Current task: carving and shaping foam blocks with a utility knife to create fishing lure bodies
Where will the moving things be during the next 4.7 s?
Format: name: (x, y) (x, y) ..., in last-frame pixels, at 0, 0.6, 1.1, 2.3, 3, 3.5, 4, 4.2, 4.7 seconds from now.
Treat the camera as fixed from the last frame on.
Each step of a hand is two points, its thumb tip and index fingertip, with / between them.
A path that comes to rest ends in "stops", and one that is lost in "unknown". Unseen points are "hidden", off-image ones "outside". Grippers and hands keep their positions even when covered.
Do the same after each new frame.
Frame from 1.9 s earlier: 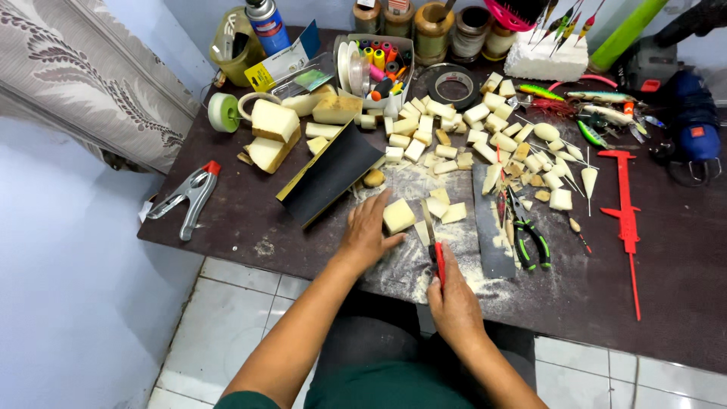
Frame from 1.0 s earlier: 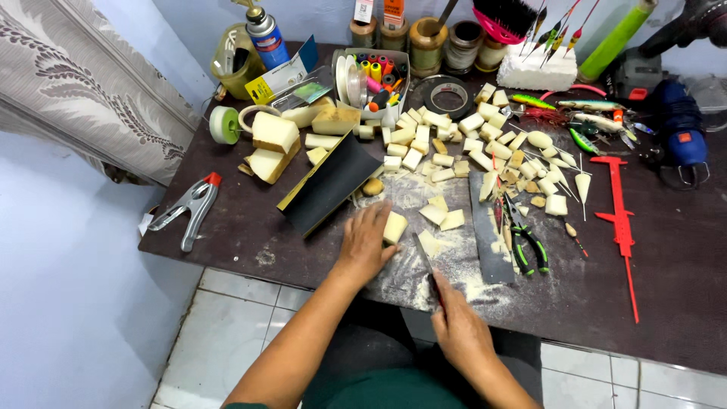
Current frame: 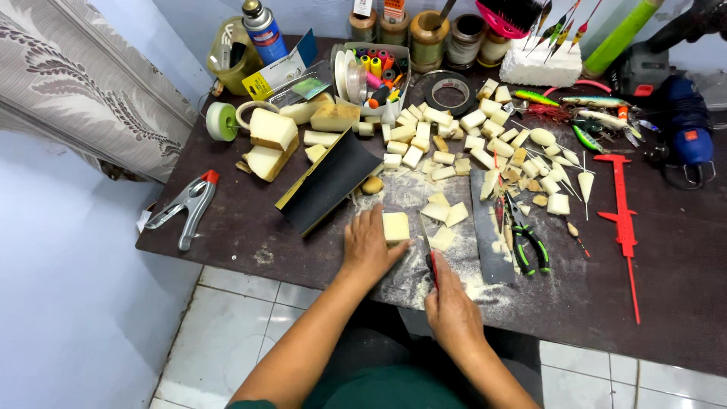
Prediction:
red utility knife: (432, 257) (442, 262) (441, 261) (410, 252) (435, 248) (420, 250) (422, 247) (415, 245) (412, 243)
pale yellow foam block: (395, 227) (402, 212) (400, 220) (398, 221) (400, 218) (398, 222) (406, 218) stops
left hand: (411, 243)/(378, 202) (391, 234)/(385, 189) (393, 240)/(398, 197) (390, 238)/(392, 204) (400, 242)/(388, 185) (404, 243)/(383, 194) (404, 240)/(400, 192) (399, 238)/(398, 204) (398, 238)/(399, 206)
right hand: (433, 294)/(437, 252) (442, 298)/(447, 258) (441, 298)/(447, 257) (411, 289)/(415, 247) (435, 290)/(441, 245) (425, 291)/(426, 248) (424, 291)/(427, 246) (414, 286)/(419, 243) (411, 286)/(416, 245)

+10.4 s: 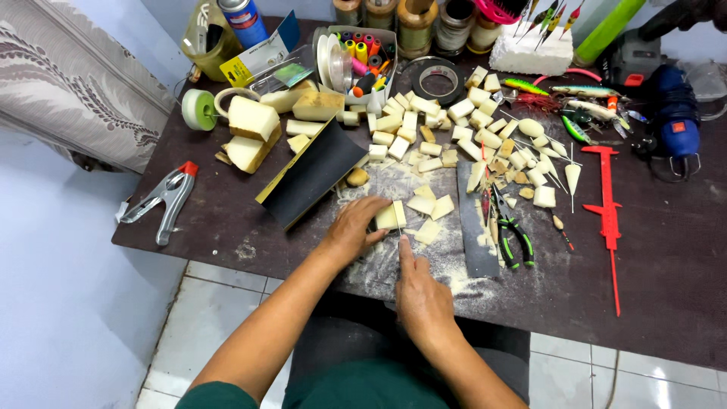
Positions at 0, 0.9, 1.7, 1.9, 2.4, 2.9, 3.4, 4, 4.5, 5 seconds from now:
red utility knife: (402, 237) (400, 236) (400, 236) (400, 235) (400, 235) (400, 235) (400, 235) (404, 255) (411, 266) (413, 259)
right hand: (401, 281)/(405, 239) (408, 279)/(402, 238) (408, 278)/(403, 238) (407, 278)/(402, 237) (407, 274)/(402, 236) (406, 274)/(401, 235) (409, 284)/(401, 238) (408, 304)/(408, 261) (413, 313)/(415, 270) (413, 303)/(417, 260)

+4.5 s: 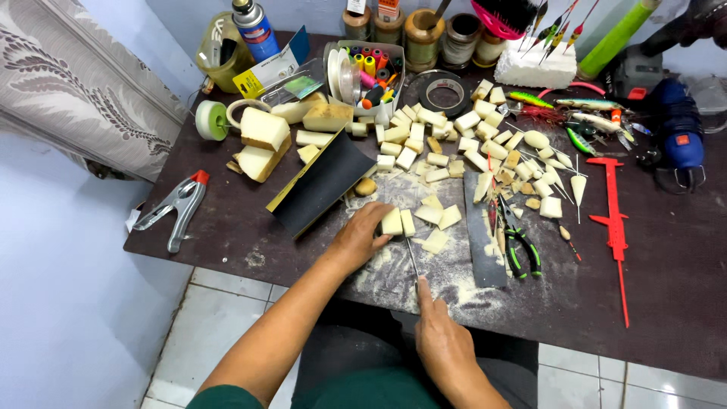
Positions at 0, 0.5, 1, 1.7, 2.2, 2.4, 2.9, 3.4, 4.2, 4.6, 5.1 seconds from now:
red utility knife: (418, 275) (420, 268) (411, 256) (408, 249) (408, 248) (409, 247) (404, 247) (407, 249) (393, 247) stops
pale yellow foam block: (392, 223) (386, 221) (382, 224) (379, 219) (378, 217) (378, 215) (379, 216) (378, 224) (378, 231) stops
left hand: (388, 237)/(393, 207) (383, 236)/(388, 203) (382, 245)/(385, 205) (379, 232)/(382, 198) (381, 231)/(377, 202) (374, 229)/(378, 203) (373, 232)/(377, 208) (381, 239)/(380, 212) (376, 241)/(382, 221) stops
right hand: (420, 322)/(422, 279) (420, 312)/(425, 269) (417, 292)/(414, 260) (411, 284)/(413, 250) (410, 283)/(415, 249) (413, 278)/(416, 247) (402, 273)/(418, 244) (407, 275)/(417, 244) (391, 286)/(394, 247) stops

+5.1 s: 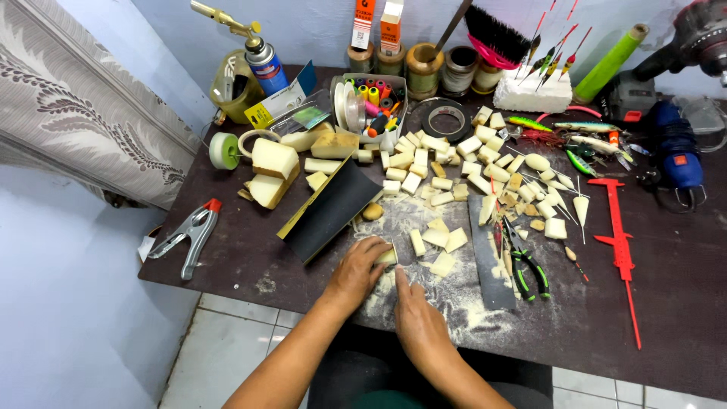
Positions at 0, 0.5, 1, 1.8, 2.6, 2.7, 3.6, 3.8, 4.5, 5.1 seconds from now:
red utility knife: (398, 269) (397, 268) (398, 272) (398, 274) (415, 278) (411, 281) (409, 271) (408, 271) (401, 275) (398, 275)
pale yellow foam block: (386, 256) (386, 255) (387, 257) (387, 255) (385, 251) (386, 254) (372, 254) (371, 252) (378, 257) (378, 253)
left hand: (384, 264)/(391, 246) (382, 265)/(391, 246) (381, 266)/(391, 247) (385, 265)/(391, 247) (375, 250)/(384, 236) (374, 248)/(388, 240) (366, 243)/(361, 230) (380, 260)/(368, 230) (387, 273)/(374, 240) (382, 268)/(384, 247)
right hand: (400, 303)/(398, 269) (407, 308)/(397, 268) (408, 317)/(398, 274) (407, 318)/(396, 274) (415, 316)/(418, 279) (414, 319)/(415, 280) (412, 309)/(412, 273) (409, 308)/(411, 270) (401, 310)/(404, 274) (400, 310)/(401, 275)

